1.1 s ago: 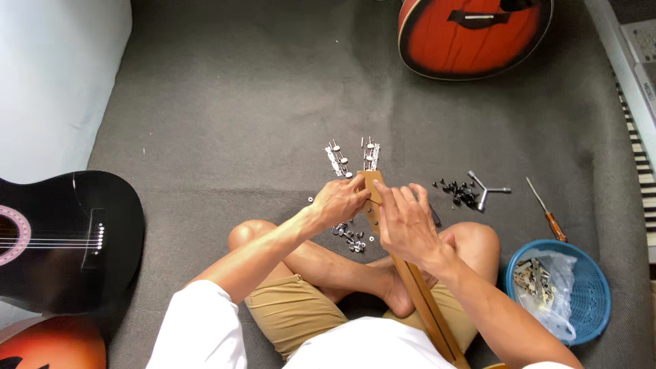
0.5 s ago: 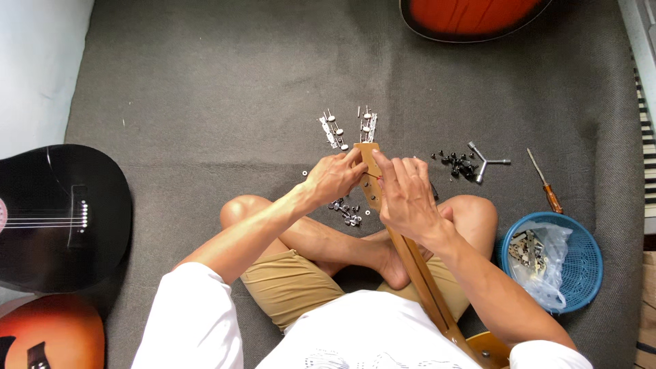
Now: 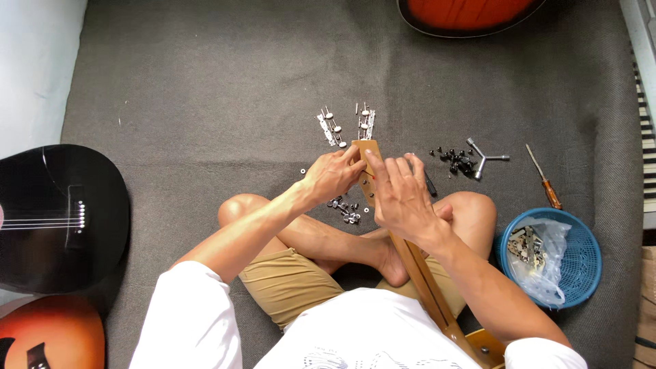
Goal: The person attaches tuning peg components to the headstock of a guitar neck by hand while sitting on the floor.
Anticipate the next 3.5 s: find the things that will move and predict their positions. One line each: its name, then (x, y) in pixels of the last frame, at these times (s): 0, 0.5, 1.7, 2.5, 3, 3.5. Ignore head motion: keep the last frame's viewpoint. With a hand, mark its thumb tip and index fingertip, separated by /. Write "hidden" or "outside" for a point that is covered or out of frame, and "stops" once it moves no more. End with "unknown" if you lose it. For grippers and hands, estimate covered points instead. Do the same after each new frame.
small red-handled screwdriver: hidden (425, 180) (415, 212) (497, 146) (494, 144) hidden
left hand: (359, 170)/(362, 165) (361, 169)/(363, 168) (396, 203)/(401, 198) (353, 230)/(357, 225) (351, 226)/(351, 222) (350, 237)/(349, 231)
right hand: (384, 183)/(367, 149) (445, 192)/(433, 178) (397, 209)/(396, 201) (482, 154)/(482, 154) (488, 153)/(486, 156) (383, 196)/(381, 190)

